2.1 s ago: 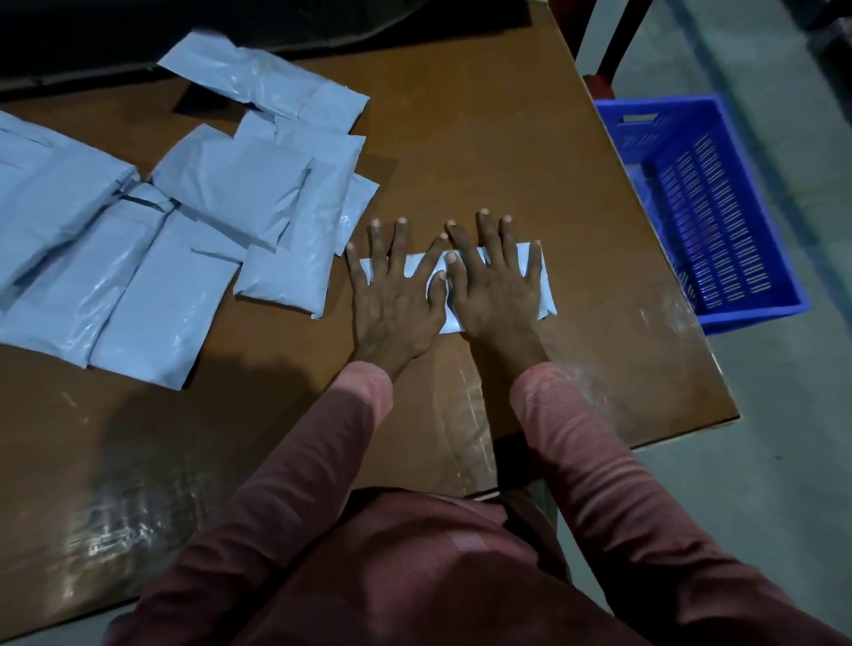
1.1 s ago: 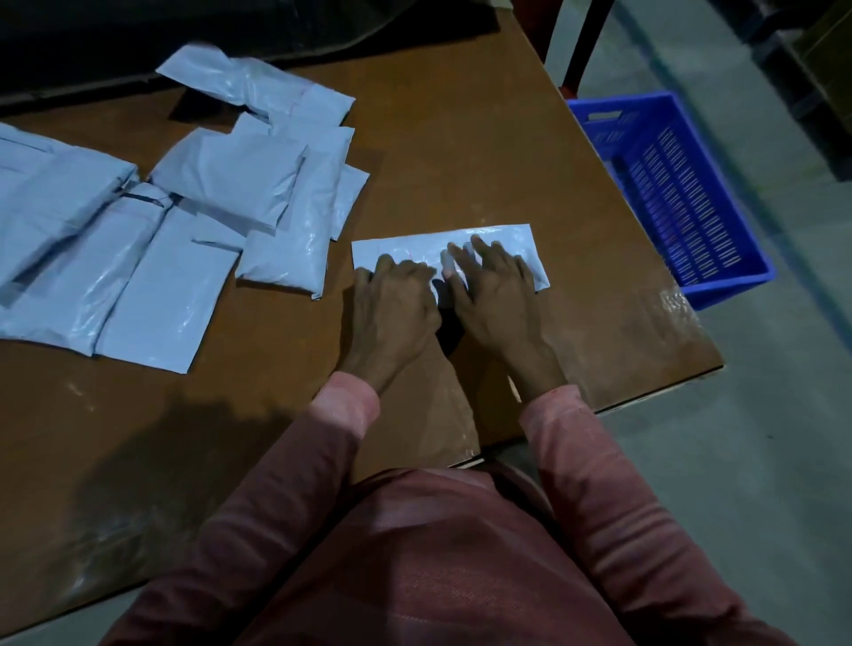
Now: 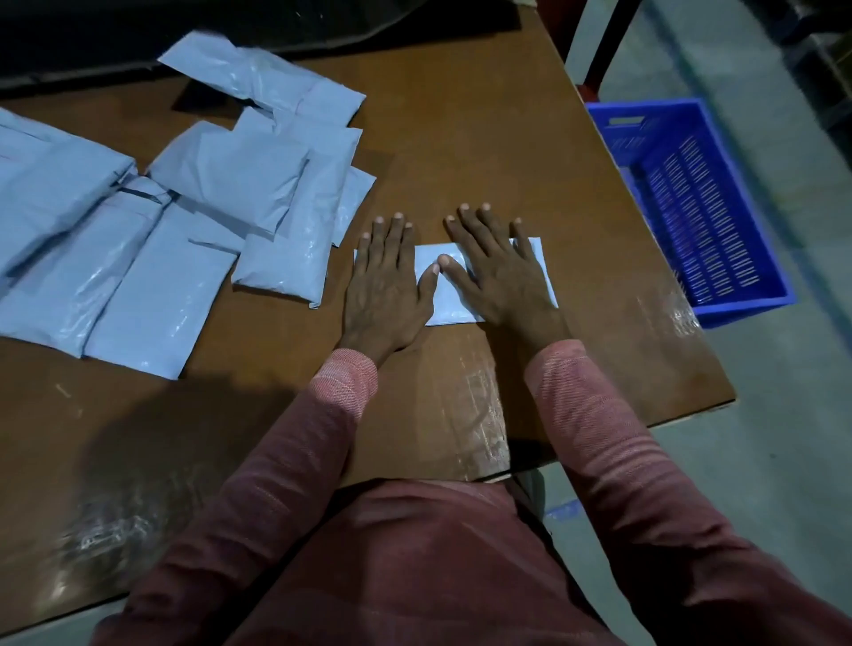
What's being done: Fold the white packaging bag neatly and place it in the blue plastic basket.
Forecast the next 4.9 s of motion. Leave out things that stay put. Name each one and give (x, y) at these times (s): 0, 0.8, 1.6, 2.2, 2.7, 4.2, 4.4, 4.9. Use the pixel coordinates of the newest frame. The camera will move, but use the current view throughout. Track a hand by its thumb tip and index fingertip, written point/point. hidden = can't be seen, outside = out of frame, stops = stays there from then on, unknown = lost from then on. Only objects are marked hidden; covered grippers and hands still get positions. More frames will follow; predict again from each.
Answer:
white packaging bag with a red line: (454, 284) (456, 284) (468, 292) (475, 303) (469, 303) (473, 311) (472, 308) (467, 307)
left hand: (432, 264)/(403, 224) (431, 284)/(412, 241) (449, 287)/(450, 251) (450, 274)/(443, 234) (444, 275)/(425, 233) (478, 348)/(468, 312) (480, 351)/(473, 316) (497, 312)/(496, 275)
right hand: (449, 258)/(460, 217) (451, 272)/(454, 235) (472, 273)/(483, 245) (463, 282)/(485, 246) (472, 280)/(489, 242) (511, 341)/(511, 330) (513, 347)/(512, 332) (528, 301)/(532, 279)

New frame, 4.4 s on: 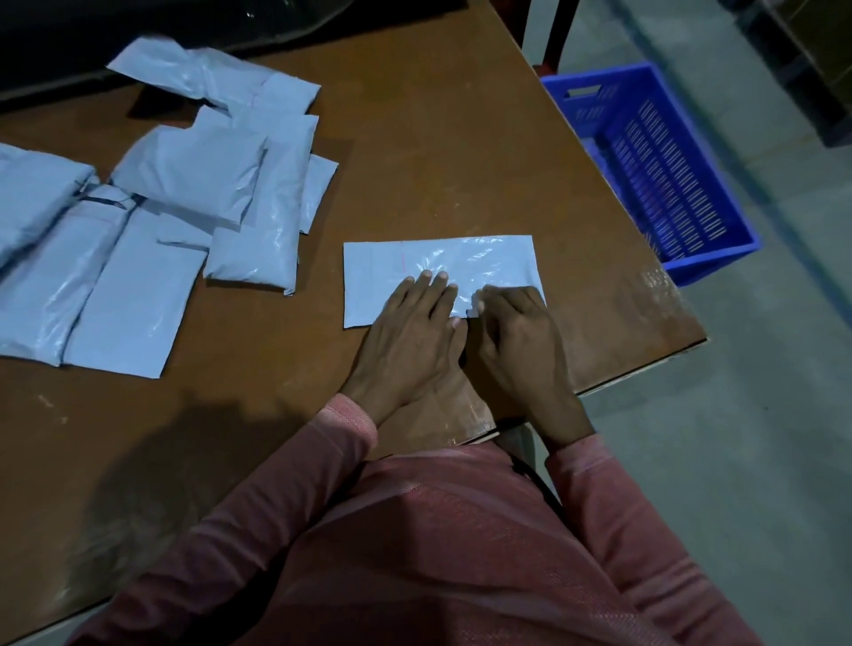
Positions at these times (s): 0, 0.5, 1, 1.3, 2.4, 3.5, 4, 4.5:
white packaging bag with a red line: (443, 278) (439, 279) (442, 280) (442, 279) (479, 289) (642, 126) (571, 146) (558, 155)
left hand: (454, 317)/(445, 287) (468, 280)/(464, 246) (487, 315)/(487, 276) (486, 318)/(487, 281) (444, 281)/(436, 243) (614, 154)/(620, 104) (586, 184)/(566, 170) (584, 180)/(567, 158)
right hand: (487, 311)/(485, 297) (497, 266)/(500, 245) (507, 319)/(506, 289) (512, 320)/(511, 290) (460, 278)/(480, 255) (651, 156)/(659, 165) (576, 163)/(574, 171) (566, 156)/(545, 171)

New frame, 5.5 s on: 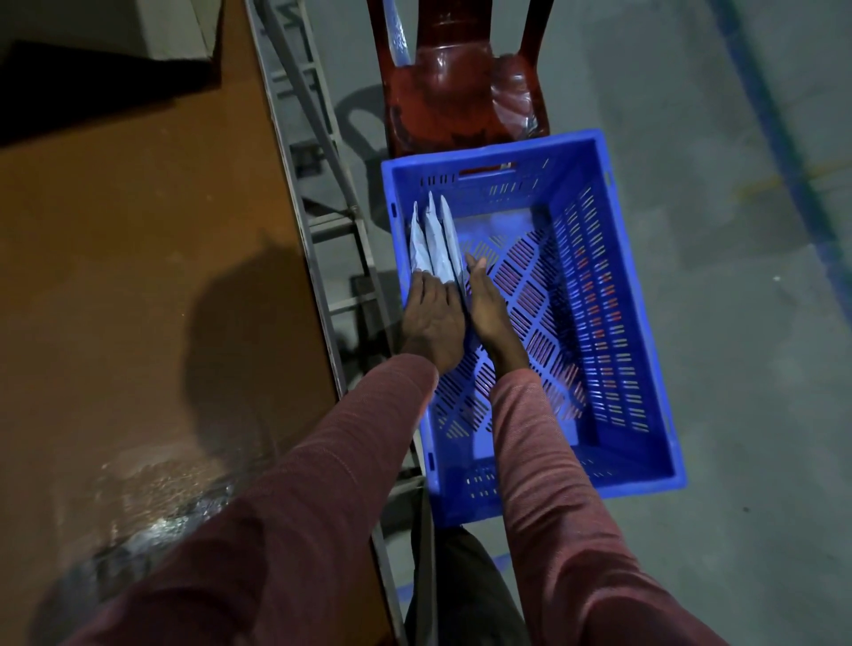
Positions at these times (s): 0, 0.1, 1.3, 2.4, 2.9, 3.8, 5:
left hand: (455, 333)/(443, 278) (460, 338)/(451, 281) outside outside outside outside outside
right hand: (479, 260)/(467, 259) (484, 260)/(471, 260) outside outside (60, 630)/(94, 599) outside/(19, 505) (5, 563)/(38, 493)

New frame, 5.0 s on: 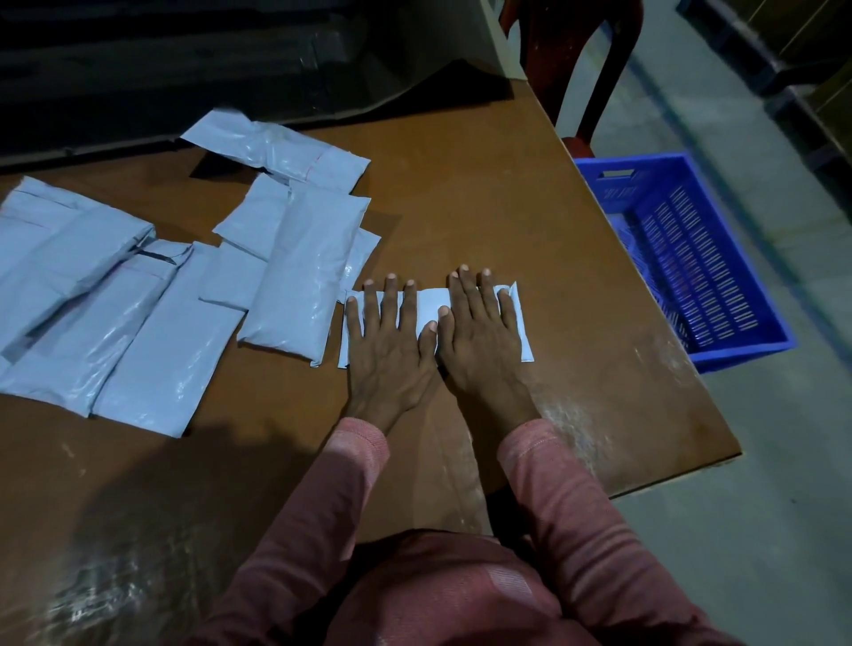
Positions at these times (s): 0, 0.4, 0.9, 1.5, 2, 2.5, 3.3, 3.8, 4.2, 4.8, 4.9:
left hand: (432, 324)/(407, 284) (424, 356)/(411, 313) (430, 295)/(411, 261) (433, 298)/(414, 256) (470, 384)/(468, 342) (461, 355)/(461, 319) (426, 323)/(406, 281) (425, 339)/(401, 295) (383, 382)/(369, 355) (405, 354)/(391, 316) (418, 336)/(415, 302)
right hand: (451, 311)/(462, 276) (462, 346)/(470, 305) (452, 283)/(459, 258) (446, 285)/(460, 252) (496, 368)/(493, 346) (498, 358)/(492, 333) (456, 310)/(471, 275) (442, 328)/(450, 289) (386, 335)/(373, 304) (444, 347)/(432, 298) (465, 334)/(462, 286)

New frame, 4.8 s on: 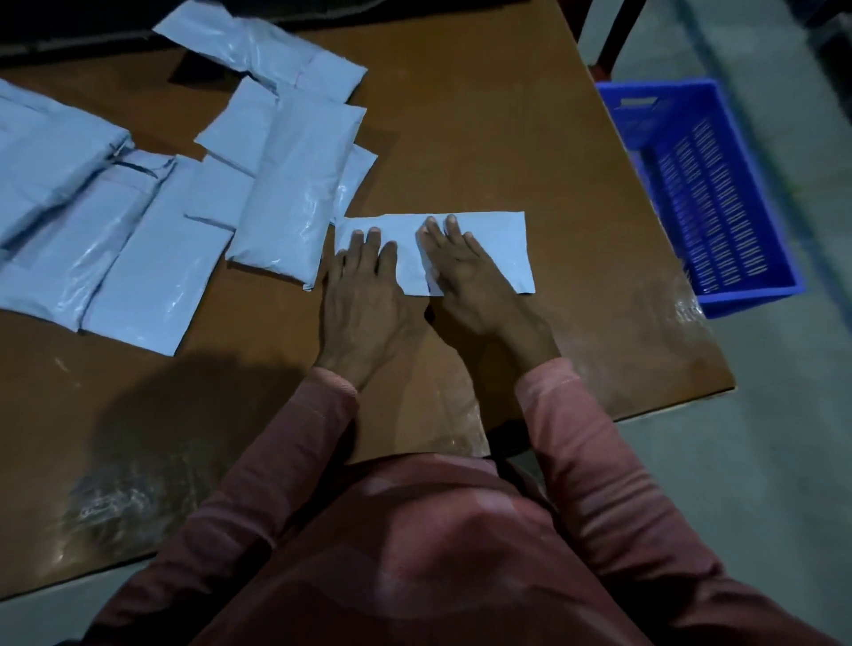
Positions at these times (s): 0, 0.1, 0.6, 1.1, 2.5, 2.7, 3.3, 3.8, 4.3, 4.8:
left hand: (400, 281)/(386, 244) (414, 263)/(412, 229) (460, 287)/(461, 248) (420, 309)/(428, 276) (465, 261)/(463, 214) (445, 288)/(444, 240) (434, 275)/(423, 245) (427, 301)/(418, 275) (394, 320)/(387, 298) (378, 282)/(370, 244)
right hand: (441, 277)/(430, 225) (463, 262)/(462, 212) (485, 303)/(488, 262) (477, 319)/(459, 297) (496, 262)/(485, 253) (489, 275)/(483, 242) (460, 262)/(457, 243) (461, 289)/(454, 280) (432, 318)/(434, 303) (406, 272)/(408, 243)

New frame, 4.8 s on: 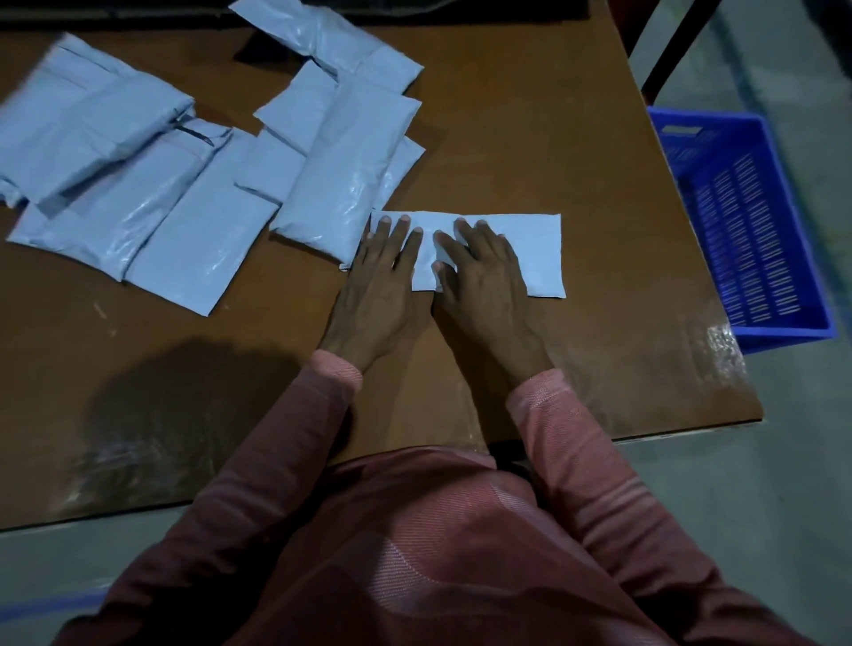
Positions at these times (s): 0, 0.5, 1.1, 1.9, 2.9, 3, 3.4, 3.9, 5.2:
white packaging bag: (465, 253) (466, 254) (467, 254) (458, 253) (667, 220) (725, 191) (734, 176) (669, 200) (665, 196)
left hand: (415, 268)/(411, 230) (415, 267)/(400, 222) (398, 295)/(397, 257) (437, 269)/(434, 231) (628, 215)/(621, 183) (687, 157)/(687, 139) (695, 146)/(702, 147) (645, 175)/(644, 175) (679, 189)/(660, 186)
right hand: (444, 262)/(448, 234) (429, 257)/(427, 220) (442, 270)/(436, 251) (504, 268)/(515, 228) (719, 225)/(718, 198) (769, 205)/(765, 194) (741, 216)/(748, 212) (677, 229)/(677, 230) (676, 203)/(666, 214)

